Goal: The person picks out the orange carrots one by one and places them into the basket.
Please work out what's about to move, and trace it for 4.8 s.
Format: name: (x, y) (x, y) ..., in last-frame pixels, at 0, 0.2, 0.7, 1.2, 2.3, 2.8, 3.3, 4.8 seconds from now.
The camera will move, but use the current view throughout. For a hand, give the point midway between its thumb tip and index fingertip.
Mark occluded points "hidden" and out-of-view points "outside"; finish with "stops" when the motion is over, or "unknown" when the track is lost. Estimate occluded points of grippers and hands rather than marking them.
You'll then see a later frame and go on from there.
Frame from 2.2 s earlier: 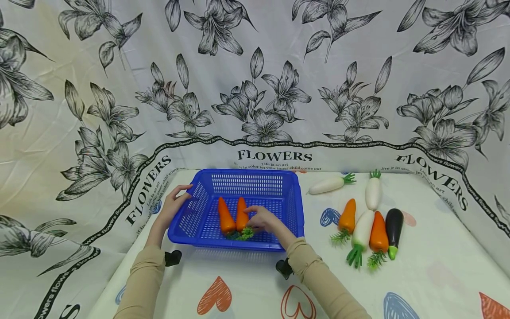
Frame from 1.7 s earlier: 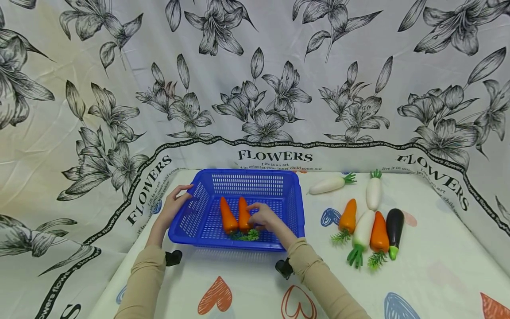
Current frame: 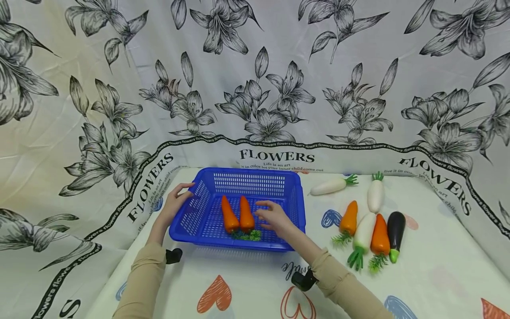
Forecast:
lighter orange carrot: (349, 220) (349, 220) (349, 220) (349, 220) (349, 220) (349, 220) (347, 221) (336, 213)
right hand: (250, 210) (250, 211) (258, 209) (274, 206) (317, 205) (341, 208) (345, 207) (329, 211)

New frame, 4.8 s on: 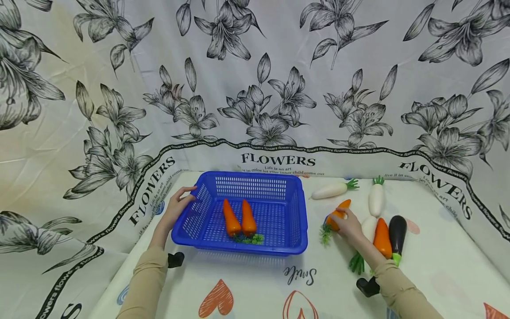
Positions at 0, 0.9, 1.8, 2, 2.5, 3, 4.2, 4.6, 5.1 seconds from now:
lighter orange carrot: (338, 216) (337, 216) (338, 217) (338, 216) (340, 210) (341, 205) (328, 201) (321, 199) (311, 196)
right hand: (330, 214) (331, 215) (332, 214) (332, 213) (336, 207) (338, 201) (325, 197) (319, 195) (309, 193)

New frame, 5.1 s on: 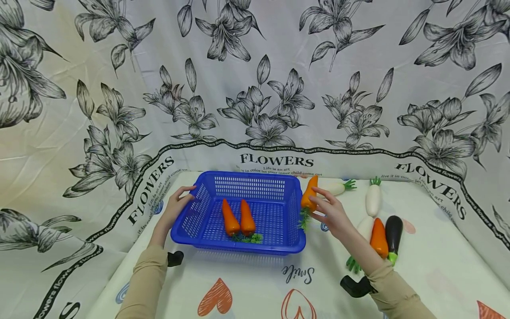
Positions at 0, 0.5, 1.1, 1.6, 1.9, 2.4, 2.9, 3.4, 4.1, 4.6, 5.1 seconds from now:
orange carrot: (230, 220) (230, 220) (230, 220) (230, 220) (230, 220) (230, 220) (230, 220) (230, 220) (227, 219) (224, 219) (216, 219)
orange carrot: (247, 219) (247, 219) (247, 219) (247, 219) (247, 219) (247, 219) (247, 219) (247, 219) (243, 218) (239, 218) (231, 218)
lighter orange carrot: (310, 195) (299, 193) (288, 190) (275, 192) (271, 193) (264, 201) (258, 206) (256, 214) (257, 218) (254, 218) (245, 219)
right hand: (307, 193) (297, 191) (285, 189) (272, 190) (268, 192) (261, 197) (253, 202) (249, 210) (249, 220) (250, 222) (245, 226)

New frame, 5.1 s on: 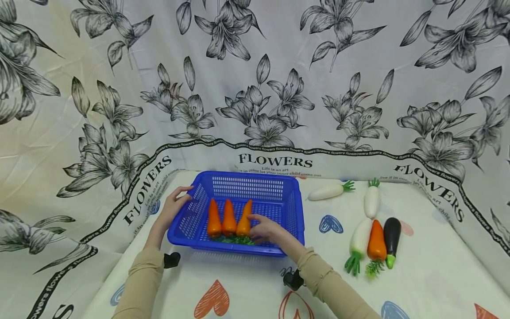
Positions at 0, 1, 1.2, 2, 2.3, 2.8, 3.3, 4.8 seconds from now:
right hand: (243, 228) (250, 214) (252, 212) (256, 207) (256, 209) (260, 206) (269, 204) (344, 196)

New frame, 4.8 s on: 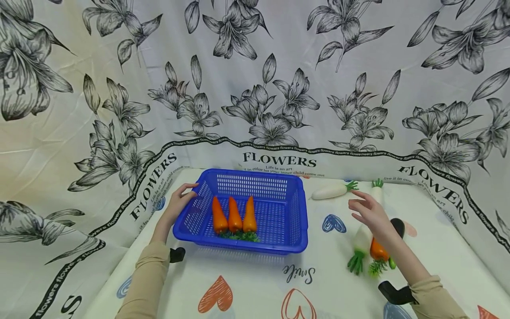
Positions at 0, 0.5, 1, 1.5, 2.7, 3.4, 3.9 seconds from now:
dark purple eggplant: (397, 230) (397, 230) (397, 230) (399, 232) (407, 240) stops
right hand: (348, 195) (366, 207) (375, 218) (374, 228) (370, 234) (371, 232) (376, 229)

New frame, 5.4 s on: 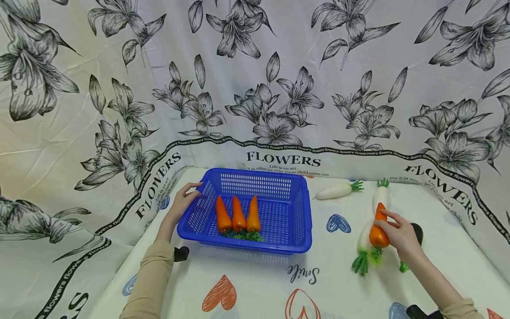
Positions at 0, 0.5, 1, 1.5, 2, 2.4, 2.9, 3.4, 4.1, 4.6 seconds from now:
plump orange carrot: (379, 228) (375, 222) (361, 218) (346, 215) (328, 213) (315, 209) (302, 207) (287, 204) (278, 203) (274, 206)
right hand: (377, 217) (374, 210) (359, 207) (341, 205) (324, 202) (312, 198) (298, 196) (283, 194) (274, 194) (271, 195)

